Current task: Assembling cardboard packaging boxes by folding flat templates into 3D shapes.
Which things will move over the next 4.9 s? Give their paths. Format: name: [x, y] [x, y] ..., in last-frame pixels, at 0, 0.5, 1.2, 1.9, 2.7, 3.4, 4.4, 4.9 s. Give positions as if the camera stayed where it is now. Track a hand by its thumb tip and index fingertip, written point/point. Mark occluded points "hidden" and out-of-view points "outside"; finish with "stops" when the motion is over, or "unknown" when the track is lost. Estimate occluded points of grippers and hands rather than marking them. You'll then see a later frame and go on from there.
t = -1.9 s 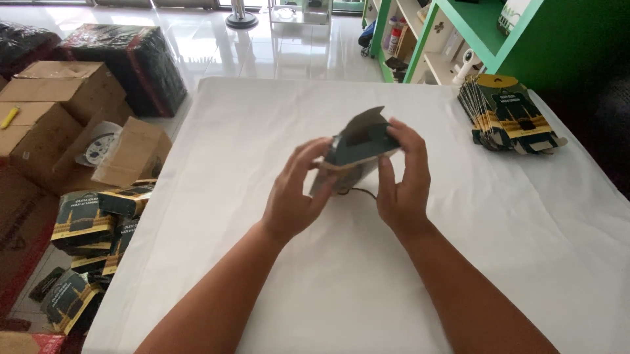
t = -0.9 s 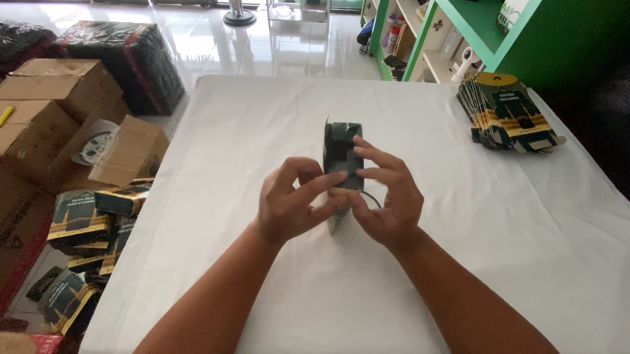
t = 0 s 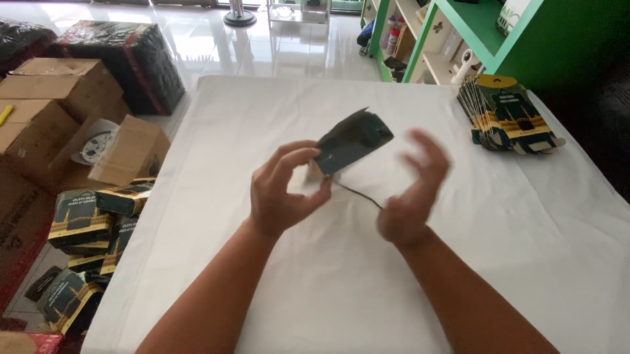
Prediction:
green and gold cardboard gift box: [349, 146] [357, 167] [351, 169] [339, 169] [335, 168] [340, 150] [346, 171] [344, 171]
left hand: [333, 176]/[319, 152] [332, 182]/[336, 162] [337, 189]/[319, 187] [335, 186]/[341, 169] [344, 183]/[339, 174] [320, 162]/[315, 145] [353, 213]/[344, 169] [351, 210]/[341, 171]
right hand: [388, 209]/[396, 155] [347, 177]/[365, 171] [345, 178]/[356, 182] [350, 181]/[346, 160] [354, 177]/[349, 154] [358, 166]/[362, 149] [357, 192]/[362, 136] [352, 180]/[365, 138]

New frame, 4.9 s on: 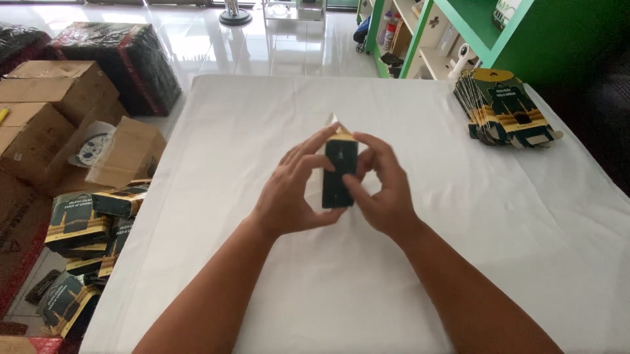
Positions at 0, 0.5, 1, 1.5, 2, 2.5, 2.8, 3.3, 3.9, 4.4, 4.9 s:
green and gold cardboard gift box: [340, 169] [340, 169] [341, 169] [340, 155] [336, 165] [336, 169] [341, 159] [339, 119] [328, 163] [332, 167] [340, 174]
left hand: [348, 207]/[336, 168] [346, 205]/[329, 171] [350, 207]/[336, 168] [350, 206]/[338, 153] [338, 185]/[312, 151] [340, 191]/[325, 157] [344, 189]/[331, 148] [296, 144]/[271, 117] [349, 193]/[300, 119] [349, 194]/[317, 133] [344, 201]/[327, 143]
right hand: [347, 177]/[359, 135] [345, 176]/[355, 136] [348, 174]/[358, 132] [338, 182]/[369, 129] [348, 182]/[364, 134] [342, 187]/[354, 153] [344, 180]/[358, 150] [369, 150]/[417, 119] [370, 151]/[366, 142] [402, 148]/[390, 133] [390, 185]/[361, 168]

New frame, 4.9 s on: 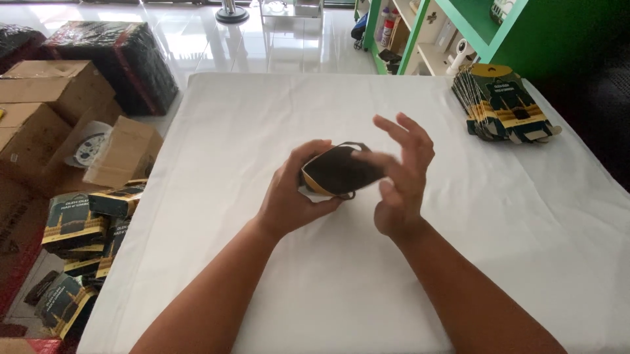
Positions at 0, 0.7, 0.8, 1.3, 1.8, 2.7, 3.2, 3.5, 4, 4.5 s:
green and gold cardboard gift box: [337, 172] [322, 170] [323, 170] [325, 170] [324, 170] [327, 174] [326, 176] [327, 177] [323, 182] [333, 169]
left hand: [341, 200]/[323, 141] [292, 149]/[309, 143] [291, 149]/[300, 133] [318, 165]/[306, 156] [315, 165]/[302, 149] [316, 165]/[310, 159] [319, 168]/[303, 153] [321, 168]/[305, 162] [326, 166]/[329, 158] [332, 174]/[314, 140]
right hand: [387, 182]/[357, 165] [347, 170]/[343, 149] [343, 173]/[338, 154] [348, 166]/[358, 141] [346, 166]/[356, 140] [346, 167]/[363, 148] [350, 163]/[363, 147] [353, 164]/[362, 148] [326, 177]/[329, 146] [349, 166]/[383, 118]

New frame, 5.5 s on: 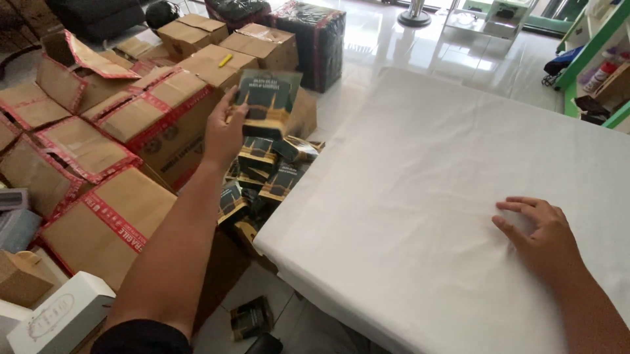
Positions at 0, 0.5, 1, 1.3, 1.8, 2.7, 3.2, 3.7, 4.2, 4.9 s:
green and gold cardboard gift box: [266, 103] [243, 197] hidden hidden hidden hidden hidden hidden hidden hidden
green and gold cardboard gift box: outside outside outside outside outside [567, 166] [614, 162] [593, 168] [570, 169] outside
left hand: [243, 104]/[238, 86] [379, 136]/[375, 116] [471, 200]/[478, 179] [472, 206]/[475, 191] [477, 205]/[479, 189] [488, 185]/[496, 171] [497, 181]/[505, 164] [520, 215]/[504, 137] [516, 220]/[495, 144] [519, 210]/[522, 166]
right hand: [498, 219]/[497, 207] [496, 223]/[497, 207] [509, 204]/[518, 188] outside outside [594, 196]/[624, 174] [611, 199]/[549, 187] [507, 207]/[536, 174] [506, 205]/[534, 164] [552, 208]/[574, 180]

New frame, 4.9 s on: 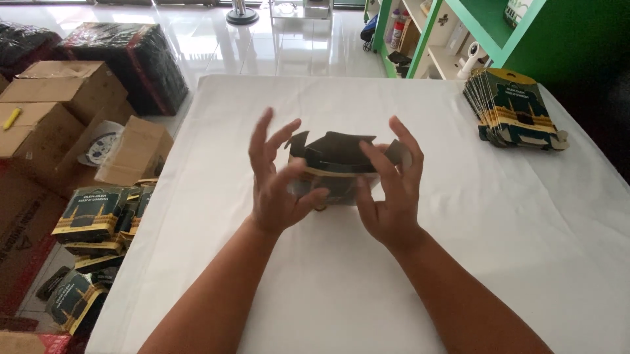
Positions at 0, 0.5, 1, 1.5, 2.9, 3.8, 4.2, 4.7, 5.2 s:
green and gold cardboard gift box: [337, 169] [333, 168] [330, 169] [330, 166] [339, 168] [356, 154] [352, 154] [331, 160] [327, 161]
left hand: [333, 193]/[305, 158] [319, 174]/[316, 167] [306, 156]/[309, 148] [343, 196]/[342, 164] [343, 201]/[333, 187] [338, 173]/[312, 144] [349, 198]/[331, 179] [337, 198]/[337, 177] [336, 193]/[341, 191]
right hand: [363, 175]/[363, 146] [368, 166]/[363, 155] [361, 180]/[357, 163] [342, 202]/[353, 171] [344, 205]/[352, 187] [390, 158]/[392, 131] [357, 182]/[343, 163] [346, 194]/[337, 177] [337, 192]/[356, 173]

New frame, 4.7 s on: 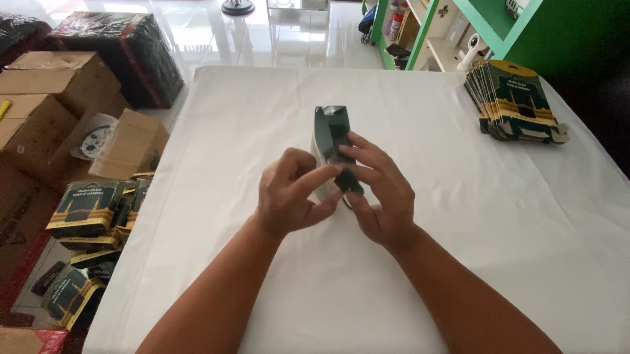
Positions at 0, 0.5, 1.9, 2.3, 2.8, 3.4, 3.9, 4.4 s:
green and gold cardboard gift box: [335, 152] [331, 153] [347, 141] [347, 149] [352, 162] [355, 163] [354, 161] [342, 158]
left hand: [338, 191]/[339, 170] [338, 186]/[344, 184] [325, 163]/[316, 148] [327, 166]/[321, 155] [336, 179]/[332, 165] [341, 184]/[319, 179] [344, 179]/[322, 169] [329, 166]/[333, 144]
right hand: [347, 188]/[338, 170] [338, 186]/[358, 166] [385, 188]/[402, 145] [398, 154]/[377, 158] [346, 169]/[353, 164] [352, 166]/[359, 168] [363, 161]/[355, 164] [375, 168]/[352, 155]

